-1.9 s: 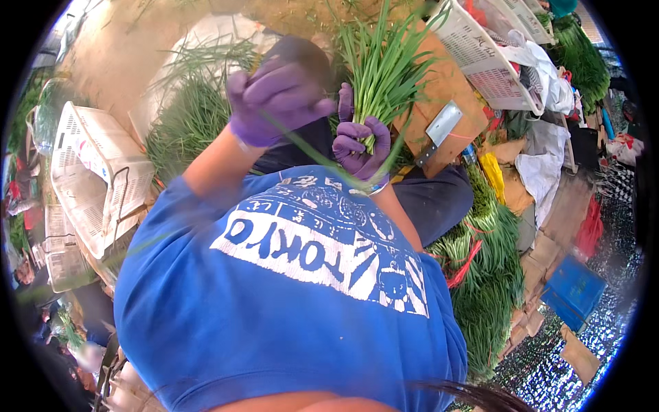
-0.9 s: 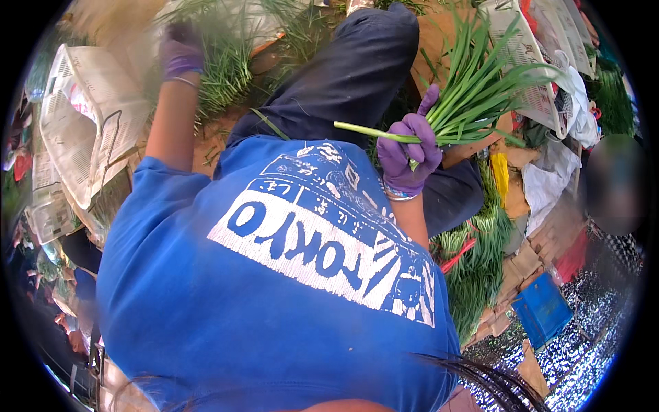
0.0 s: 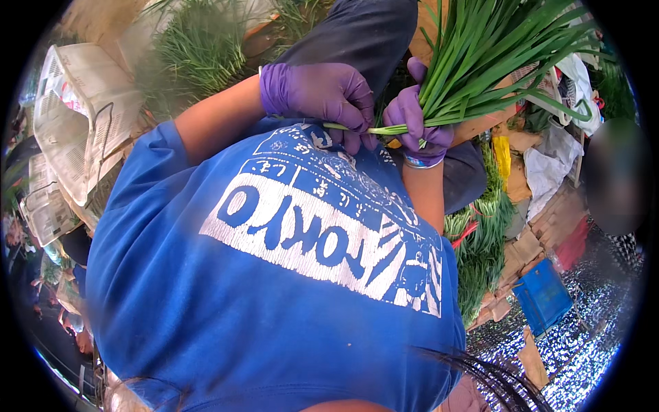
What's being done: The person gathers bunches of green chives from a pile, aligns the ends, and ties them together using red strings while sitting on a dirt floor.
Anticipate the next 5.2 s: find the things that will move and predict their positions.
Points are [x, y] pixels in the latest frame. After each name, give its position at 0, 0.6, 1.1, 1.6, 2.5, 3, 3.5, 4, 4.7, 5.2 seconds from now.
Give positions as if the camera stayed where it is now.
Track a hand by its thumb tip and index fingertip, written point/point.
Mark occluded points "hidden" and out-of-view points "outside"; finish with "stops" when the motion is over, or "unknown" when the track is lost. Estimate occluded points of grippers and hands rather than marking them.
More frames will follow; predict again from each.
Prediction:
bunch of trimmed green chives: [476, 67] [498, 88] [480, 75] [419, 69] [438, 73] [435, 82] [495, 144] [516, 234] [518, 212] [519, 205]
left hand: [361, 124]/[367, 136] [337, 83]/[344, 89] [384, 50]/[399, 78] [365, 123]/[365, 119] [392, 99]/[427, 60] [382, 96]/[404, 87] [408, 19]/[408, 18] [438, 124]/[455, 108] [429, 58]/[449, 39] [410, 83]/[426, 78]
right hand: [431, 135]/[410, 54] [449, 146]/[446, 66] [446, 115]/[441, 69] [375, 109]/[375, 94] [389, 118]/[387, 84] [389, 118]/[391, 100] [450, 167]/[459, 131] [485, 220]/[510, 206] [487, 205]/[505, 183] [486, 197]/[504, 172]

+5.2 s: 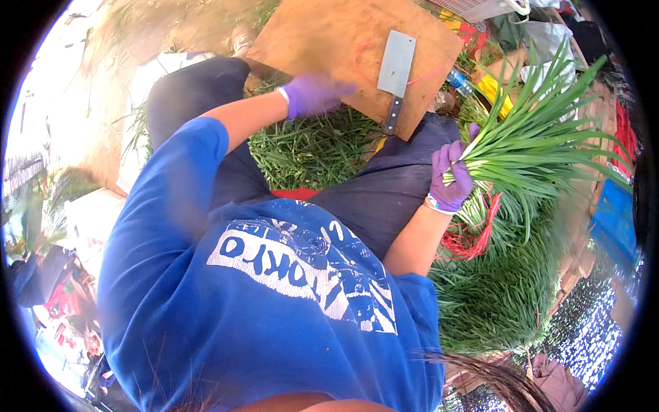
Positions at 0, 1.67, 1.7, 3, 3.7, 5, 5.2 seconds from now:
bunch of trimmed green chives: [517, 149] [346, 51] [341, 50] [350, 54] stops
bunch of long green chives: hidden hidden hidden [210, 170] [166, 206] hidden [57, 78]
left hand: [335, 105]/[350, 89] [207, 182]/[206, 201] [212, 182]/[208, 200] [231, 181]/[234, 184] [182, 206]/[185, 204] [157, 118]/[101, 101] [108, 120]/[78, 124]
right hand: [459, 169]/[471, 125] [330, 129]/[347, 104] [325, 124]/[340, 101] [330, 131]/[343, 112] [311, 122]/[320, 102] unknown

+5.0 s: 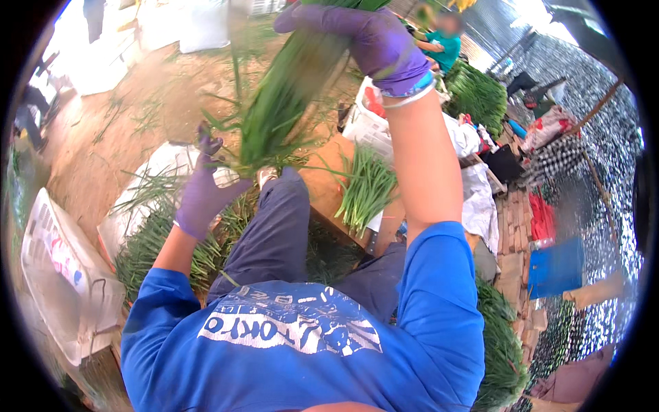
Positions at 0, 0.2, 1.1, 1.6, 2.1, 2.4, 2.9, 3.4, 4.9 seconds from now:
bunch of long green chives: [293, 82] [276, 86] [280, 111] [347, 90] [272, 143] [305, 134] [315, 123] [286, 157] [273, 198]
left hand: [247, 181]/[212, 131] [191, 151]/[155, 126] [258, 176]/[260, 170] [165, 213]/[175, 206] [214, 143]/[255, 138] [250, 195]/[273, 195] [198, 183]/[214, 172] [248, 177]/[255, 174] [198, 182]/[207, 176]
right hand: [307, 17]/[295, 10] [281, 14]/[274, 19] [313, 34]/[315, 35] [390, 68]/[392, 63] [328, 81]/[327, 79] [361, 87]/[354, 85] [373, 92]/[367, 91] [335, 122]/[344, 119] [327, 194]/[322, 190]

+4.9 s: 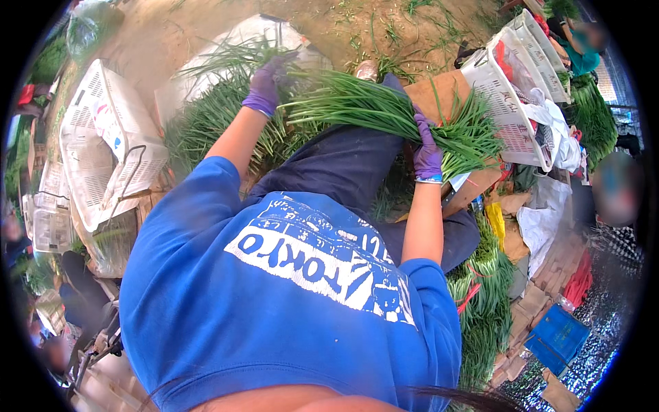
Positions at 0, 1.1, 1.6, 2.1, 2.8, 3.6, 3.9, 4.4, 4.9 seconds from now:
bunch of long green chives: [360, 103] [362, 107] [367, 110] [362, 111] [361, 114] [368, 118] [363, 121] [364, 116] [367, 115]
left hand: [278, 61]/[290, 57] [252, 72]/[262, 70] [331, 89]/[338, 80] [331, 89]/[344, 76] [237, 45]/[237, 42] [318, 105]/[330, 83] [314, 116]/[326, 84] [265, 43]/[269, 15] [309, 102]/[310, 82]
right hand: [421, 124]/[418, 117] [422, 129]/[423, 126] [423, 138]/[421, 132] [420, 139]/[419, 132] [420, 140]/[420, 134] [411, 141]/[409, 134] [408, 142]/[407, 135] [411, 147]/[409, 140] [415, 149]/[416, 143]

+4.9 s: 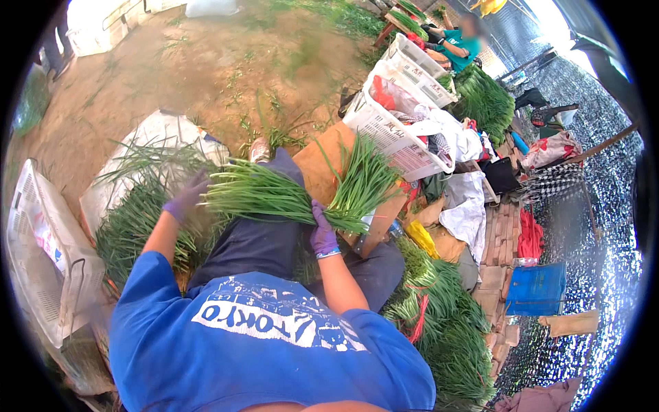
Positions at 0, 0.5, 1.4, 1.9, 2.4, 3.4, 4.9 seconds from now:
bunch of long green chives: [266, 193] [267, 191] [278, 192] [274, 185] [276, 187] [283, 199] [279, 203]
left hand: [213, 194]/[211, 175] [235, 212]/[235, 194] [230, 205]/[238, 190] [169, 190]/[225, 170] [178, 187]/[223, 165] [216, 211]/[238, 185] [226, 207]/[226, 180]
right hand: [316, 210]/[316, 203] [317, 211]/[317, 205] [333, 208]/[337, 192] [341, 201]/[351, 203] [336, 204]/[344, 206] [340, 212]/[350, 213] [331, 217]/[335, 208]

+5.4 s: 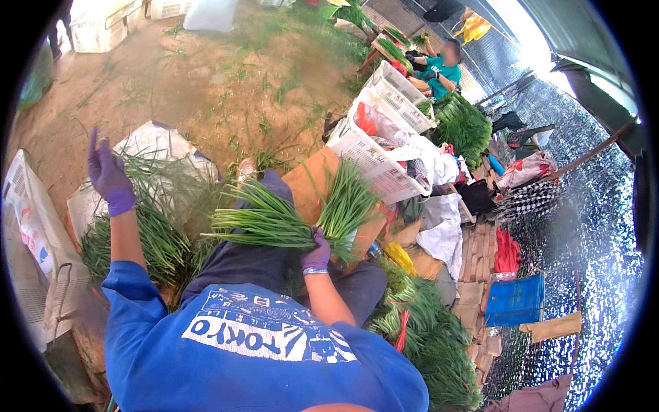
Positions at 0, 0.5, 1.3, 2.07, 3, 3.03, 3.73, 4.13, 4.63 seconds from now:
bunch of long green chives: [270, 219] [270, 221] [275, 223] [267, 228] [279, 215] [279, 214] [280, 235] [276, 235] [289, 216]
left hand: [109, 144]/[104, 130] [220, 230]/[225, 220] [232, 226]/[239, 220] [165, 201]/[150, 179] [254, 196]/[238, 152] [250, 186]/[227, 147] [254, 206]/[261, 191] [245, 202]/[244, 194] [231, 203]/[227, 155]
right hand: [316, 237]/[319, 227] [329, 234]/[328, 222] [335, 245]/[338, 223] [326, 240]/[330, 224] [323, 220]/[333, 219] [325, 221]/[335, 221] [336, 247]/[343, 248] [334, 247]/[341, 247] [335, 218]/[338, 210]

